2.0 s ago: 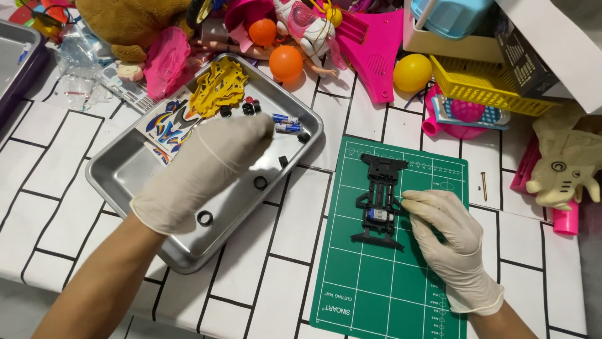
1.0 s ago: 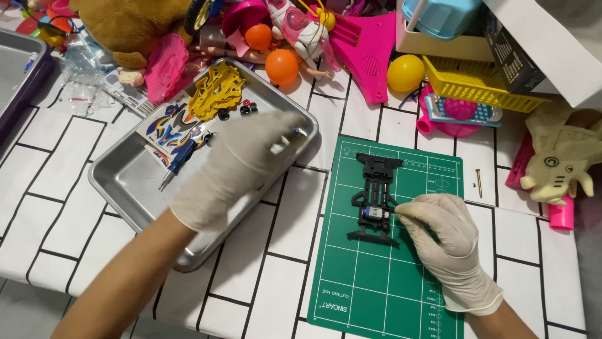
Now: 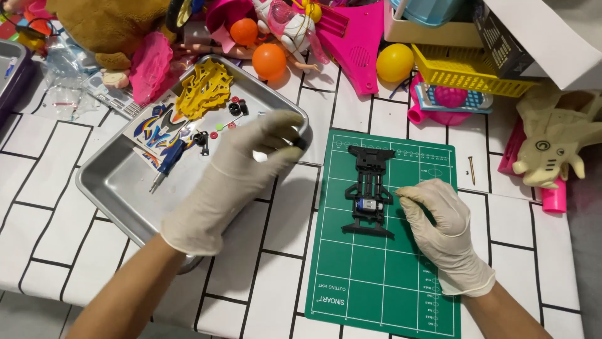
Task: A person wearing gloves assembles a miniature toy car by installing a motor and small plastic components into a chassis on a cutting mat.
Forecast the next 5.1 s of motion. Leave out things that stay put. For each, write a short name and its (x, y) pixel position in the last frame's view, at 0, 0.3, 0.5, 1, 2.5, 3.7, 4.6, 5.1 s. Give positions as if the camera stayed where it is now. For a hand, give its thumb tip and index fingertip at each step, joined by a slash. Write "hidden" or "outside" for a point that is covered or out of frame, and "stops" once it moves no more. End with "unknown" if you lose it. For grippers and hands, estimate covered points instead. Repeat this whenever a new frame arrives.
small black toy wheel: (329, 178) (373, 201) (371, 208) (363, 216) (375, 237) (372, 243) (370, 250) (369, 251)
thin metal axle: (393, 192) (391, 198) (384, 202) (374, 219) hidden hidden hidden hidden
left hand: (309, 153)/(306, 117) (370, 207)/(375, 186) (367, 210)/(372, 191) (362, 212)/(366, 196) (366, 227)/(371, 217) (367, 243)/(369, 228) (371, 248)/(372, 234) (371, 260)/(372, 231)
right hand: (403, 196)/(399, 194) (403, 199)/(399, 198) (395, 204)/(391, 203) (382, 220)/(377, 220) (384, 225)/(372, 228) (386, 238)/(381, 239) (383, 250)/(376, 243) (384, 251)/(380, 250)

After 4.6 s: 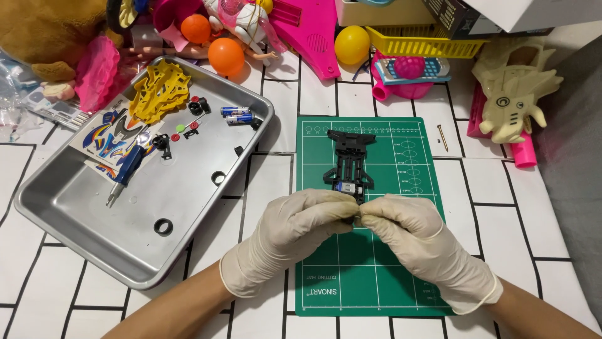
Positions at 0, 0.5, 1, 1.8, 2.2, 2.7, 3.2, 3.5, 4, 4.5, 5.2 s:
left hand: (352, 221)/(350, 202) (354, 233)/(349, 200) (354, 219)/(353, 207) (351, 227)/(348, 208) (345, 226)/(346, 194) (351, 215)/(353, 204) (355, 220)/(354, 206) (347, 236)/(345, 210) (349, 225)/(350, 204) (350, 216)/(349, 197) (354, 219)/(356, 209)
right hand: (365, 222)/(358, 217) (365, 220)/(361, 221) (362, 224)/(349, 221) (359, 227)/(353, 222) (362, 218)/(360, 216) (361, 211)/(350, 219) (358, 211)/(348, 226) (363, 221)/(360, 223) (358, 221)/(354, 217) (363, 215)/(357, 213) (362, 220)/(355, 239)

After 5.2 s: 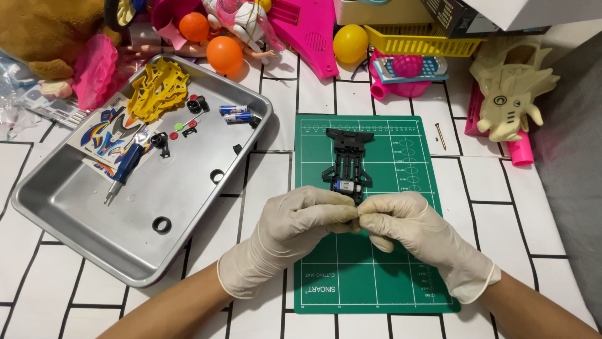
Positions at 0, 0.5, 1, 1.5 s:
left hand: (353, 216)/(355, 207) (348, 214)/(345, 190) (350, 212)/(352, 196) (349, 228)/(349, 199)
right hand: (361, 217)/(354, 237) (356, 211)/(348, 207) (361, 210)/(351, 214) (359, 220)/(354, 220)

